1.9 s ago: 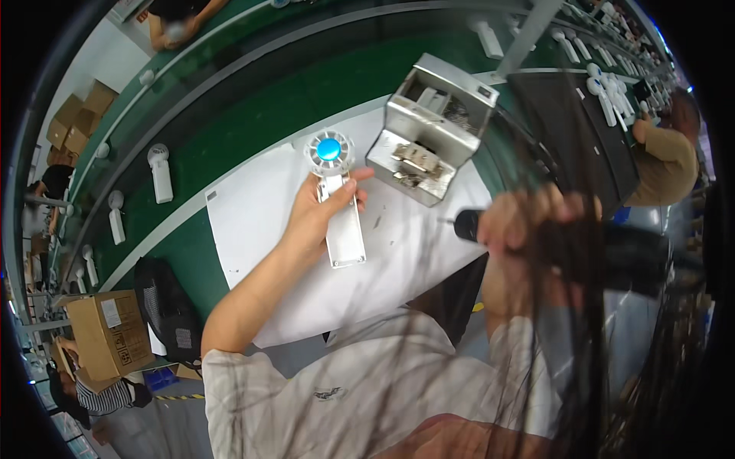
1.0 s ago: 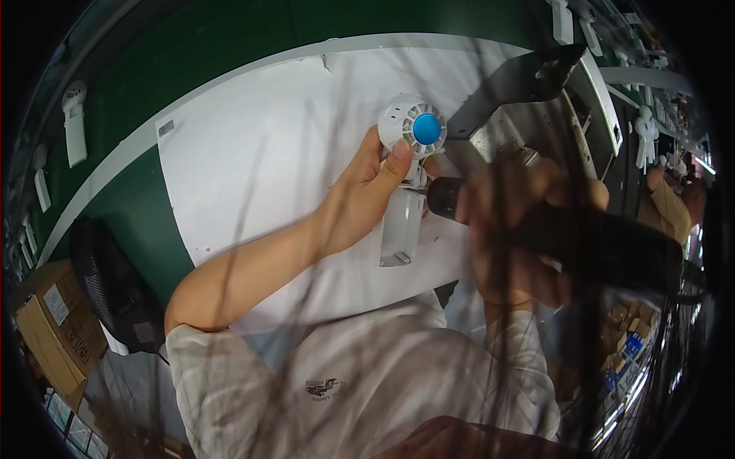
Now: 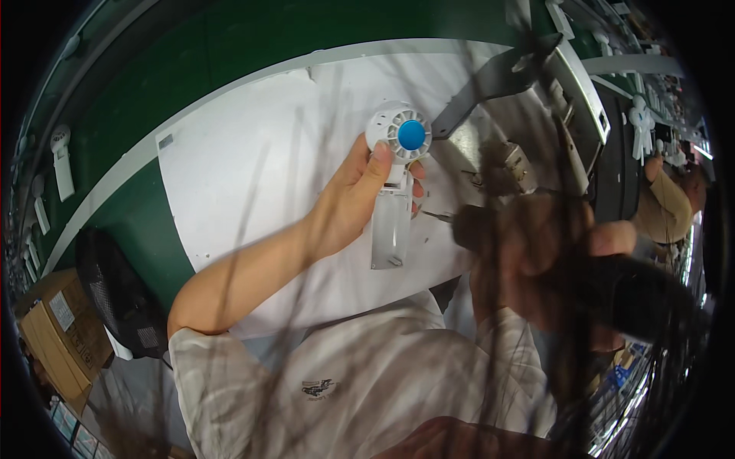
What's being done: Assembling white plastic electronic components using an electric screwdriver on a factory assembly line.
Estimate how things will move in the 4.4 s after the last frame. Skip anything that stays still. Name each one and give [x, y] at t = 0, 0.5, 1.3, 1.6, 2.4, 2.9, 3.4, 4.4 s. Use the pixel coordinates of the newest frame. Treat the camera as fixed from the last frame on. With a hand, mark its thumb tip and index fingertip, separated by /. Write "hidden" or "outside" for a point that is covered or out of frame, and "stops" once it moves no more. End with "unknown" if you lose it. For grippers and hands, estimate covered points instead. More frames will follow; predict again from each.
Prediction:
black electric screwdriver: [580, 275] [508, 231] [583, 289] [544, 257] [519, 244] [586, 292] [535, 280] [587, 292]
white handheld fan with blue center: [395, 184] [357, 198] [374, 203] [373, 203] [363, 205] [379, 202] [373, 208] [329, 166]
left hand: [380, 138]/[409, 144] [360, 150]/[392, 150] [396, 195]/[391, 155] [397, 196]/[391, 155] [389, 201]/[384, 153] [394, 198]/[391, 157] [394, 201]/[389, 150] [330, 175]/[296, 113]
right hand: [600, 359]/[609, 217] [490, 254]/[477, 173] [586, 367]/[612, 242] [562, 329]/[554, 199] [500, 282]/[494, 204] [594, 356]/[618, 247] [545, 350]/[540, 217] [567, 371]/[604, 251]

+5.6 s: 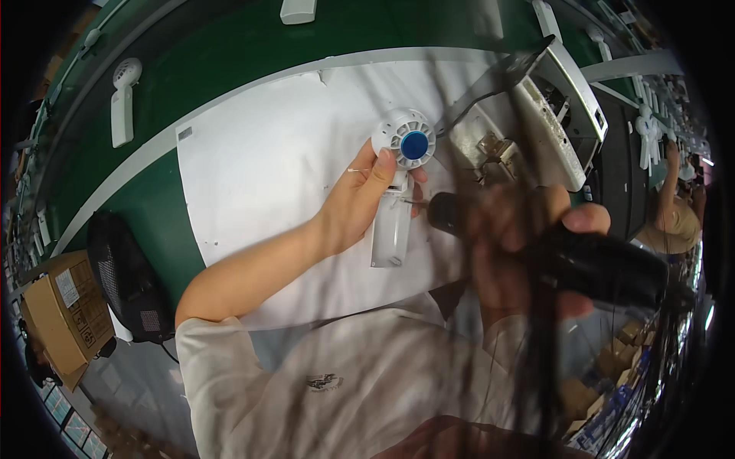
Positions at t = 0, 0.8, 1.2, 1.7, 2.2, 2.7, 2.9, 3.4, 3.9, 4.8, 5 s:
black electric screwdriver: [551, 249] [535, 228] [523, 227] [594, 259] [511, 212] [508, 244] [616, 249] [609, 245] [563, 239] [616, 234] [609, 221]
white handheld fan with blue center: [396, 186] [387, 183] [389, 187] [390, 187] [370, 191] [378, 197] [315, 57] [106, 112] stops
white handheld fan with blue center: hidden [442, 15] [442, 15] [442, 15] [442, 15] [442, 15] [382, 8] [279, 16] [408, 178] [422, 173] [423, 175]
left hand: [386, 144]/[413, 149] [392, 146]/[418, 147] [393, 149]/[416, 145] [384, 147]/[412, 156] [384, 148]/[412, 147] [385, 154]/[407, 146] [324, 61]/[292, 15] [308, 10]/outside [404, 143]/[423, 141] [419, 138]/[426, 129] [419, 137]/[432, 131]
right hand: [586, 331]/[592, 209] [572, 295]/[558, 176] [547, 272]/[503, 158] [604, 347]/[633, 219] [563, 282]/[517, 145] [533, 267]/[463, 172] [657, 314]/[652, 216] [629, 314]/[627, 208] [595, 308]/[577, 195] [640, 295]/[634, 189] [620, 301]/[624, 183]

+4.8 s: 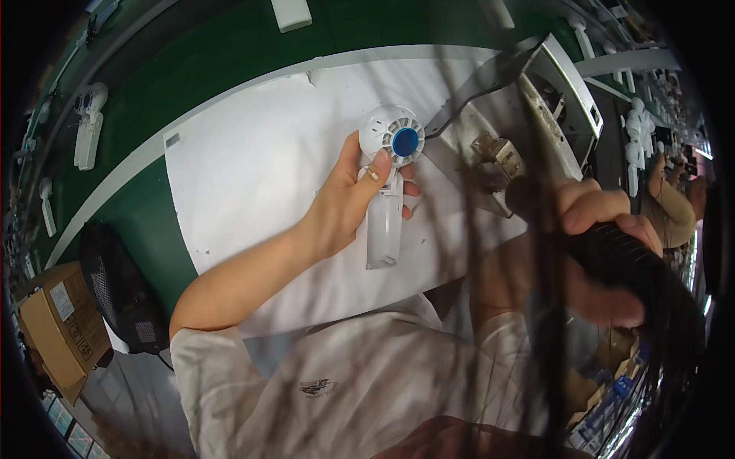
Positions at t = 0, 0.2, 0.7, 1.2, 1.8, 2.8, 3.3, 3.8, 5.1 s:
black electric screwdriver: [606, 258] [598, 245] [521, 200] [616, 230] [616, 251] [541, 197] [612, 243] [539, 187] [624, 236]
white handheld fan with blue center: [388, 184] [388, 187] [379, 189] [341, 91] [132, 74] stops
white handheld fan with blue center: [292, 11] [292, 11] [292, 11] [292, 11] [220, 38] [403, 172] [410, 172] [399, 174] [246, 6]
white handheld fan with blue center: hidden hidden hidden outside outside outside outside outside [382, 62]
left hand: [381, 146]/[394, 134] [381, 146]/[400, 136] [372, 140]/[396, 136] [361, 71]/[318, 30] [216, 37]/[228, 21] [399, 139]/[415, 135] [397, 136]/[418, 144] [391, 138]/[419, 140] [357, 52]/[358, 52]
right hand: [631, 329]/[631, 205] [604, 339]/[620, 198] [528, 253]/[480, 148] [649, 306]/[642, 182] [638, 314]/[629, 218] [522, 197]/[500, 145] [621, 318]/[620, 183] [565, 240]/[500, 128] [646, 296]/[637, 199]

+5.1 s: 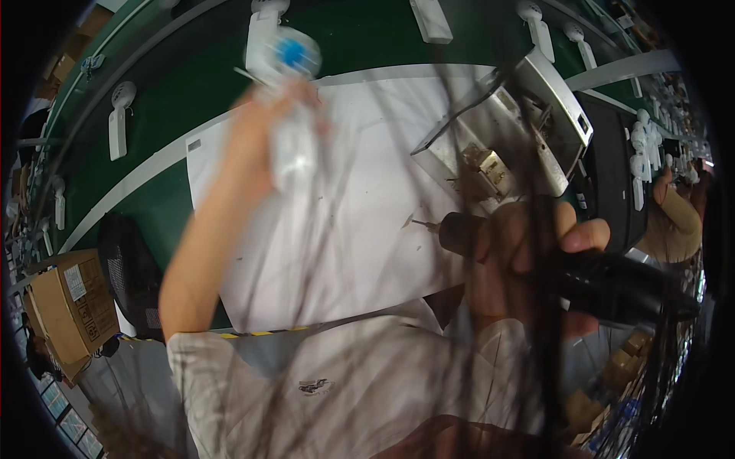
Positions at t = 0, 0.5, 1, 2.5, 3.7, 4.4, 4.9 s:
black electric screwdriver: [563, 270] [494, 200] [517, 192] [593, 194] [585, 182] [629, 196] [637, 197]
white handheld fan with blue center: [291, 109] [375, 183] [389, 182] [358, 93] [197, 54] stops
white handheld fan with blue center: [431, 20] [431, 20] [431, 20] [431, 20] [470, 153] [320, 15] [286, 32]
white handheld fan with blue center: hidden hidden hidden [462, 25] [462, 25] [462, 25] [492, 73]
left hand: [297, 90]/[304, 88] [374, 156]/[396, 157] [382, 150]/[404, 158] [357, 72]/[335, 48] [472, 137]/[462, 122] [342, 13]/outside [487, 55]/[479, 55]
right hand: [592, 343]/[583, 225] [521, 268]/[482, 166] [577, 248]/[517, 141] [635, 266]/[615, 156] [614, 225]/[587, 151] [649, 238]/[635, 175] [657, 233]/[645, 179]

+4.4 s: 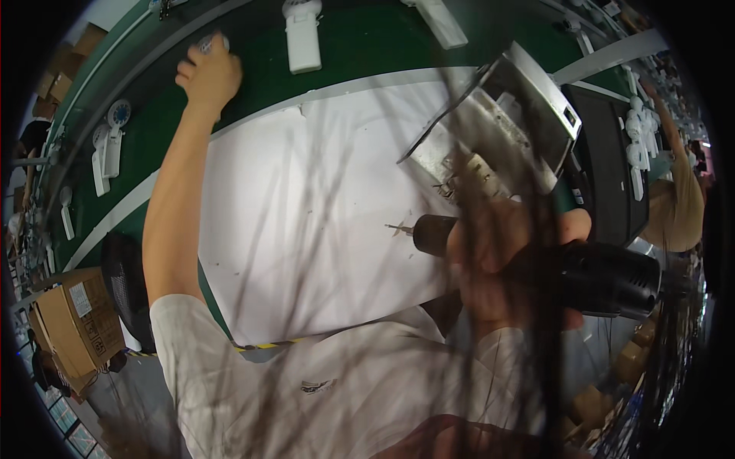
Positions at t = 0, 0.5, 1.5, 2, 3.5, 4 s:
black electric screwdriver: [540, 264] [577, 255] [490, 158] [588, 192] [648, 182] [659, 175]
white handheld fan with blue center: [211, 67] [180, 88] stops
white handheld fan with blue center: [302, 34] [355, 93] [396, 173] [434, 175] [272, 35] [272, 35]
white handheld fan with blue center: [440, 21] [440, 21] [440, 21] [440, 21] [440, 21] [459, 14]
left hand: [232, 58]/[218, 32] [353, 71]/[363, 69] [391, 149]/[409, 144] [423, 142]/[448, 156] [401, 15]/[351, 1] [420, 6]/[384, 9]
right hand: [573, 339]/[558, 226] [609, 316]/[597, 222] [498, 192]/[455, 125] [610, 245]/[589, 156] [667, 199]/[646, 160] [668, 207]/[652, 158]

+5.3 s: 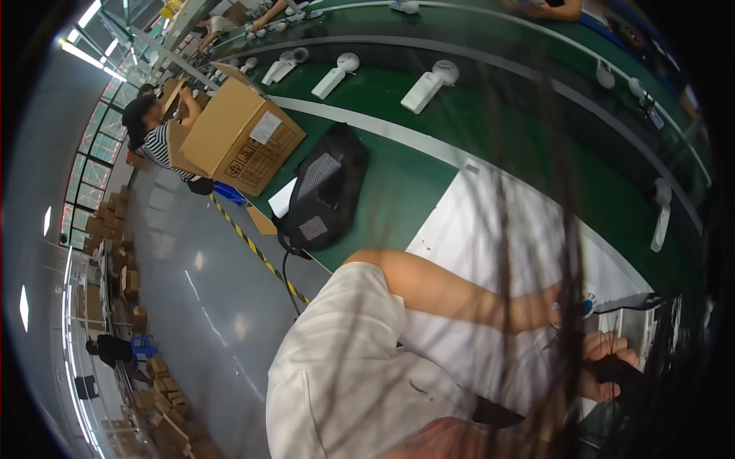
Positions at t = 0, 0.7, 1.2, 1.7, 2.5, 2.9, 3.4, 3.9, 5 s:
black electric screwdriver: [620, 374] [632, 395] [655, 373] [676, 325] hidden hidden hidden hidden hidden
white handheld fan with blue center: [568, 312] [570, 316] [584, 289] [585, 283] [583, 15] outside stops
white handheld fan with blue center: [661, 212] [661, 212] [661, 212] [661, 212] [661, 212] [613, 84] [563, 42] [624, 143] [586, 295]
left hand: [579, 311]/[580, 299] [582, 308]/[582, 301] [581, 268]/[581, 282] [576, 265]/[582, 268] [585, 74]/[562, 31] [622, 103]/[602, 61] [579, 75]/[554, 32] [639, 138]/[628, 132] [638, 240]/[639, 265]
right hand: [609, 403]/[626, 347] [635, 423]/[647, 375] unknown

